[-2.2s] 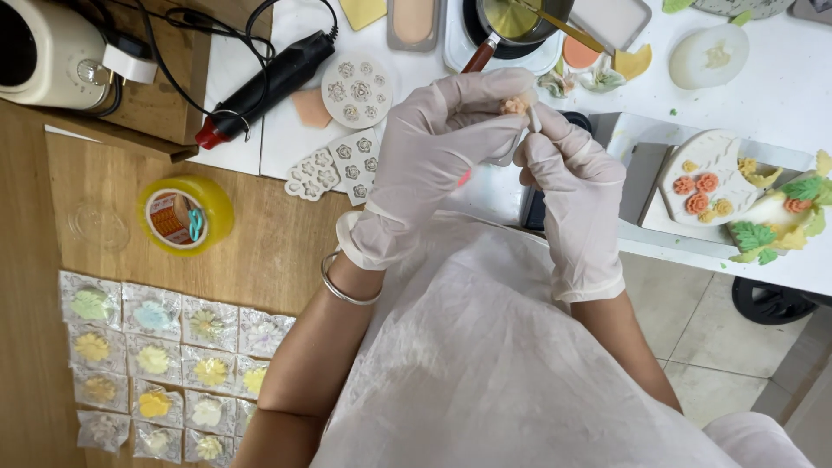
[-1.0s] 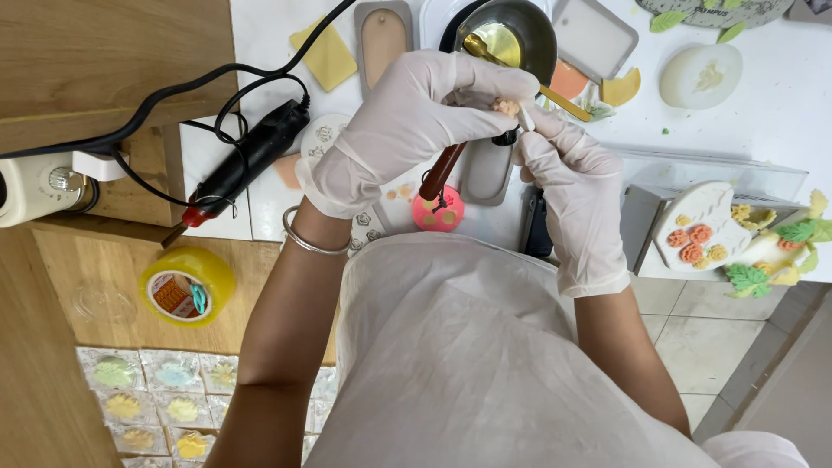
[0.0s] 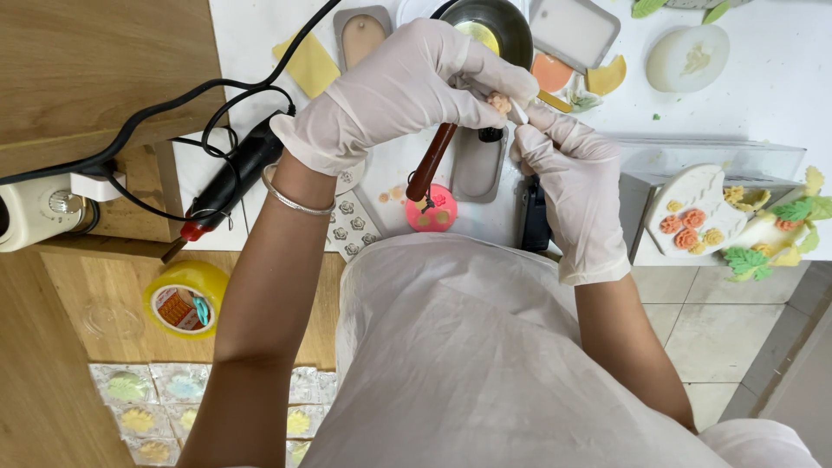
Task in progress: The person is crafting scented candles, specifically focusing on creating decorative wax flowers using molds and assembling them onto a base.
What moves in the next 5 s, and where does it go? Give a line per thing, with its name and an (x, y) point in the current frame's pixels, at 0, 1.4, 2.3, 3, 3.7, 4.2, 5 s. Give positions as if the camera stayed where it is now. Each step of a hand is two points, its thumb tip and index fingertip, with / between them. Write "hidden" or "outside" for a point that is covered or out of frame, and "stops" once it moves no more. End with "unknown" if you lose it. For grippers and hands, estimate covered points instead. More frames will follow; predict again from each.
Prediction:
yellow-handled craft knife with white blade: (524, 121) (525, 116) (800, 326) outside outside outside outside
small peach wax flower: (498, 101) hidden (737, 228) (787, 258) (784, 256) (775, 255) (796, 243)
left hand: (496, 120)/(525, 88) (455, 71)/(473, 32) (708, 237)/(734, 208) (755, 250)/(776, 228) (764, 243)/(764, 227) (752, 239)/(753, 224) (777, 239)/(768, 228)
right hand: (522, 133)/(520, 113) (500, 111)/(494, 88) (779, 307)/(770, 289) (829, 274)/(810, 264) (821, 270)/(804, 263) outside/(815, 270) outside/(823, 266)

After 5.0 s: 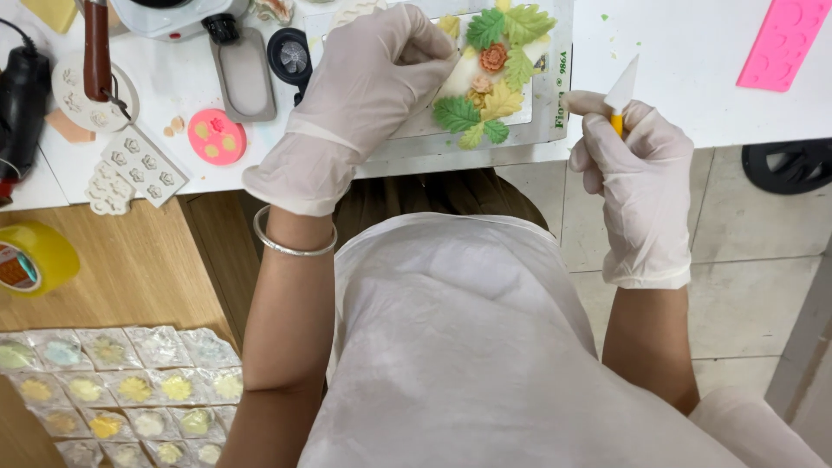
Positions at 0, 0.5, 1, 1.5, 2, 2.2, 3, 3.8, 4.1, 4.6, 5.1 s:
yellow-handled craft knife with white blade: (618, 124) (608, 152) (389, 178) (220, 126) (143, 58) (157, 38) (194, 14) outside outside outside (187, 1)
tiny peach wax flower: (177, 124) (177, 124) (154, 115) (126, 105) (109, 39) (111, 16) outside outside outside outside outside
left hand: (447, 66)/(443, 58) (219, 198)/(204, 185) (240, 129)/(235, 117) (112, 114)/(114, 85) (88, 52)/(89, 22) (89, 25)/outside outside outside outside outside outside
right hand: (590, 118)/(574, 107) (573, 146)/(556, 123) (365, 162)/(361, 150) (222, 135)/(213, 113) (135, 64)/(137, 32) (151, 45)/(153, 14) (192, 19)/(188, 4) outside outside outside (189, 9)/outside

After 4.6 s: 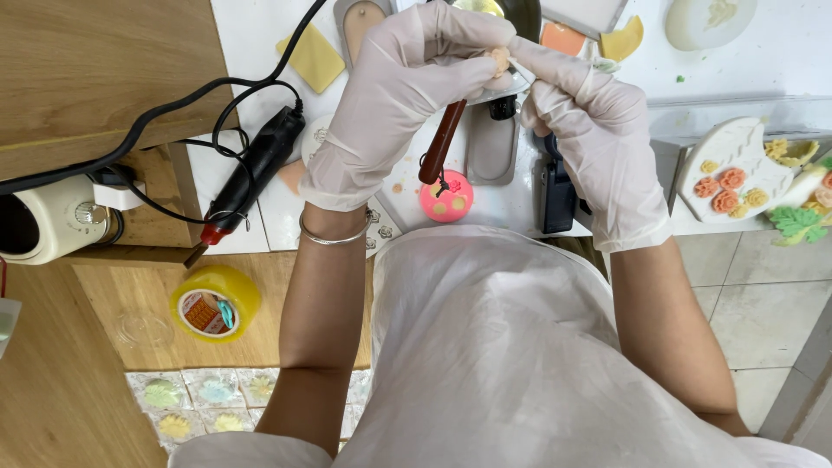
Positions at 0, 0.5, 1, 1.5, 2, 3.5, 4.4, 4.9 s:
tiny peach wax flower: (499, 58) (489, 83) (497, 71) (494, 47) (489, 48) (494, 60) (503, 56) (504, 60)
left hand: (488, 61)/(495, 33) (485, 84)/(500, 56) (499, 89)/(519, 56) (491, 57)/(506, 22) (490, 65)/(500, 23) (491, 70)/(505, 38) (501, 63)/(518, 49) (497, 65)/(515, 44)
right hand: (534, 87)/(518, 52) (525, 100)/(507, 69) (530, 89)/(512, 67) (534, 87)/(516, 53) (529, 81)/(511, 47) (535, 82)/(519, 55) stops

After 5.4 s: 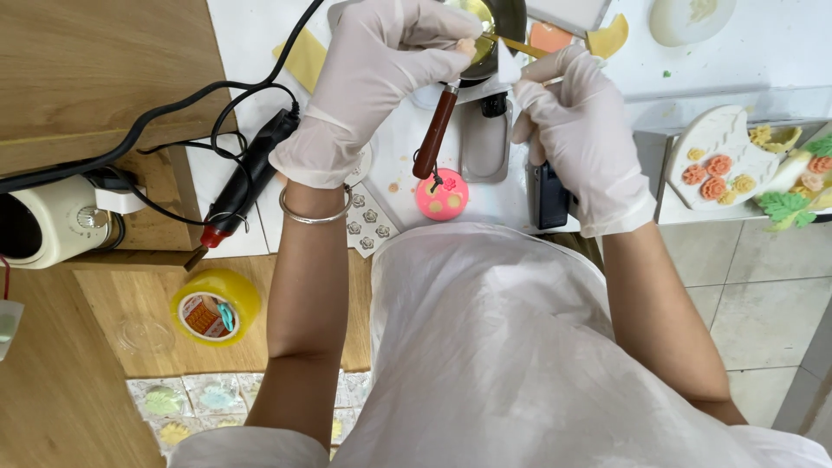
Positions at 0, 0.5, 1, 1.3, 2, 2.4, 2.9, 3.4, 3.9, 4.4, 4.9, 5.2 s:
yellow-handled craft knife with white blade: (512, 81) (519, 134) (794, 264) outside outside outside (740, 283) (500, 184) (541, 189) (564, 181) (551, 165) (556, 162)
round pink silicone mold: (441, 195) (441, 195) (441, 195) (441, 195) (441, 195) (441, 195) (435, 184) (456, 201) (490, 203) (504, 185) (487, 164) (483, 159)
tiny peach wax flower: (465, 47) (417, 104) (647, 190) (671, 181) (697, 163) (715, 150) stops
yellow wax rose: (454, 202) (454, 202) (454, 202) (454, 202) (454, 202) (450, 196) (447, 191) (471, 206) (515, 217) (534, 203) (511, 171) (508, 164)
small yellow wax flower: (435, 207) (435, 207) (435, 207) (435, 207) (435, 207) (441, 210) (446, 214) (451, 217) (470, 215) (499, 213) (489, 189) (490, 181)
yellow wax rose: hidden (439, 172) (439, 172) (439, 172) (439, 172) (430, 174) (422, 175) (441, 184) (467, 196) (476, 176) hidden hidden
left hand: (464, 50)/(471, 27) (428, 117)/(425, 88) (655, 201)/(655, 182) (682, 199)/(677, 175) (696, 155)/(724, 137) (456, 188)/(445, 170) (434, 186)/(410, 160) (447, 199)/(431, 177) (498, 220)/(489, 176) (506, 192)/(501, 150) (476, 140)/(485, 128) (477, 138)/(478, 134)
right hand: (522, 80)/(528, 82) (520, 142)/(528, 137) (773, 242)/(768, 254) outside outside outside (701, 276)/(691, 256) (481, 189)/(480, 181) (530, 173)/(514, 180) (552, 156)/(535, 166) (522, 166)/(518, 160) (507, 163)/(527, 136)

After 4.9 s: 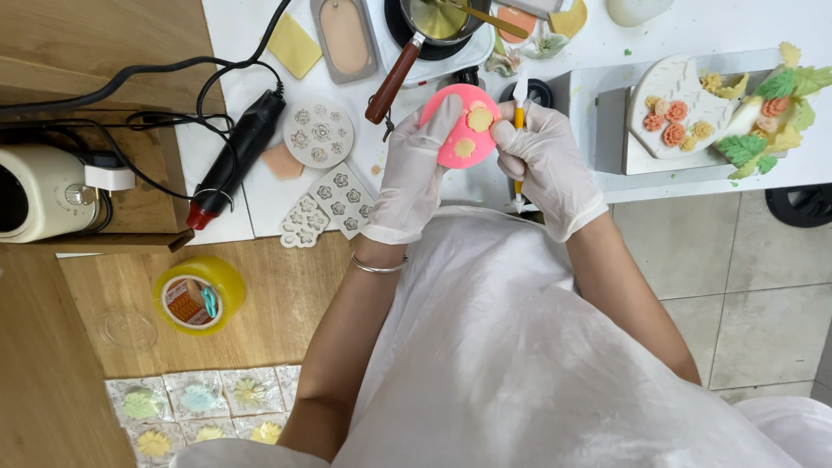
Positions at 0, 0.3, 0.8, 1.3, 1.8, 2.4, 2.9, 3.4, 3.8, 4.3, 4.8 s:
yellow-handled craft knife with white blade: (519, 122) (523, 119) (535, 117) (574, 139) (607, 156) (772, 64) (790, 38) (665, 134) (645, 137) (652, 126) (617, 148)
round pink silicone mold: (462, 126) (457, 123) (465, 126) (499, 133) (556, 165) (574, 144) (593, 134) (594, 125) (580, 140) (568, 153) (561, 164)
yellow wax rose: (480, 118) (476, 112) (491, 111) (535, 123) (603, 144) (738, 80) (751, 85) stops
small yellow wax flower: (464, 148) (465, 143) (478, 147) (519, 158) (568, 182) (611, 150) (640, 128) (641, 107) (630, 124) (616, 133) (599, 141)
yellow wax rose: hidden hidden hidden hidden hidden (573, 166) (604, 157) (602, 160) (601, 162) (600, 165) (604, 148)
left hand: (449, 102)/(459, 97) (451, 104)/(453, 104) (465, 103)/(463, 105) (507, 117)/(496, 117) (562, 119)/(551, 127) (558, 109)/(554, 114) (556, 112)/(567, 106) (581, 117)/(573, 98) (576, 133)/(573, 119) (566, 144)/(567, 127) (552, 125)/(548, 113)
right hand: (493, 124)/(489, 122) (479, 123)/(496, 98) (483, 124)/(491, 105) (523, 134)/(526, 117) (579, 153)/(594, 127) (730, 66)/(723, 71) (734, 50)/(730, 49) (617, 136)/(640, 90) (598, 144)/(612, 119) (593, 144)/(589, 119) (575, 157)/(577, 120)

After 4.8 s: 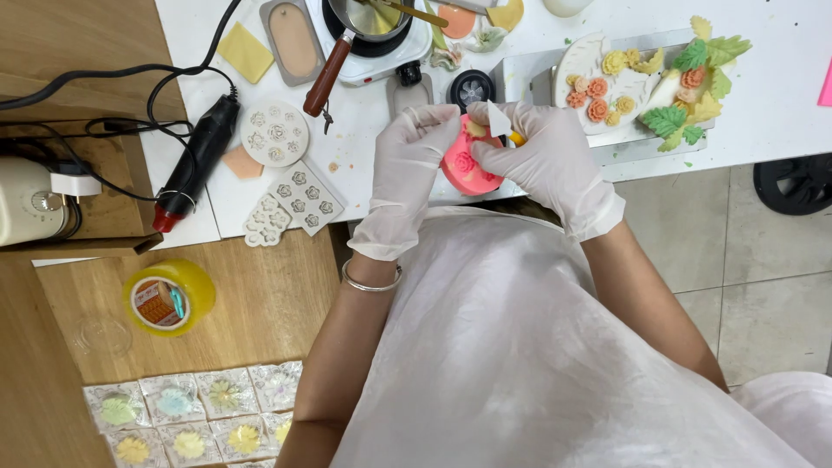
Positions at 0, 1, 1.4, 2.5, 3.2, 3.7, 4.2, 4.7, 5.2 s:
yellow-handled craft knife with white blade: (515, 138) (680, 76) (663, 76) (547, 116) (493, 167) (490, 179) (586, 169) (721, 43) outside
round pink silicone mold: (471, 159) (496, 119) (527, 111) (469, 139) (453, 174) (451, 179) (415, 163) (413, 146) (429, 146)
small yellow wax flower: (476, 129) (615, 94) (638, 75) stops
yellow wax rose: (497, 138) (498, 104) (524, 96) (488, 110) (460, 142) (462, 149) (542, 117) (564, 69) (582, 28)
left hand: (455, 122)/(453, 112) (452, 106)/(459, 85) (496, 114)/(494, 94) (465, 140)/(460, 103) (446, 133)/(449, 135) (448, 138)/(452, 133) (403, 146)/(401, 139) (408, 127)/(385, 90) (569, 49)/(576, 11)
right hand: (474, 149)/(477, 115) (638, 67)/(634, 80) (632, 72)/(647, 84) (491, 126)/(493, 109) (465, 165)/(463, 138) (466, 177)/(462, 140) (572, 113)/(561, 127) (667, 46)/(660, 52) (578, 8)/(597, 6)

